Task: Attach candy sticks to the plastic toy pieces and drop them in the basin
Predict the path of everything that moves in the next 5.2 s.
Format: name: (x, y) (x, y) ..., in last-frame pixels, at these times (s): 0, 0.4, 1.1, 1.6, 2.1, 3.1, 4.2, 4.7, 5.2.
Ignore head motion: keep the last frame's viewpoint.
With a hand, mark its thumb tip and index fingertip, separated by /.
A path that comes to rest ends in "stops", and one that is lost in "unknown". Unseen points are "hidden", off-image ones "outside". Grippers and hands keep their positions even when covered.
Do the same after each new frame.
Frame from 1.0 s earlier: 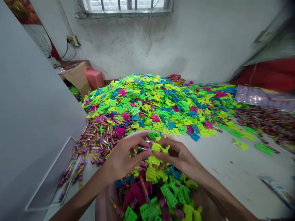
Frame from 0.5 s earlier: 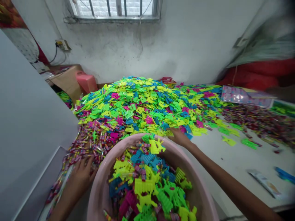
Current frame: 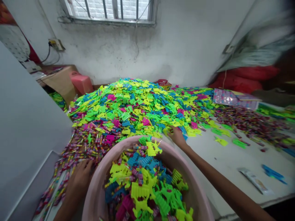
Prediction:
yellow plastic toy piece: (167, 130) (166, 126) (149, 147) (147, 148) (145, 155) (149, 163) (149, 166) (150, 183) (150, 183)
pink wrapped candy stick: hidden (81, 156) (131, 148) (131, 157) (135, 156) (128, 162) (129, 171) (132, 179) (132, 179)
left hand: (92, 168)/(94, 164) (92, 151)/(89, 150) (135, 150)/(137, 144) (136, 157)/(139, 150) (135, 159)/(140, 152) (129, 161)/(140, 150) (125, 165)/(123, 145) (82, 185)/(82, 171) (95, 165)/(95, 161)
right hand: (165, 130)/(165, 127) (165, 130)/(172, 129) (151, 147)/(145, 139) (146, 155)/(143, 153) (144, 161)/(139, 158) (143, 158)/(141, 150) (152, 144)/(150, 151) (156, 135)/(158, 132) unknown

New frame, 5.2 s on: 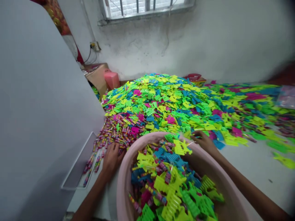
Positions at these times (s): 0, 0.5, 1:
yellow plastic toy piece: (189, 135) (199, 136) (187, 140)
pink wrapped candy stick: hidden (113, 141) (150, 136)
left hand: (122, 150)/(122, 147) (118, 137)/(117, 137) (153, 137)/(154, 132)

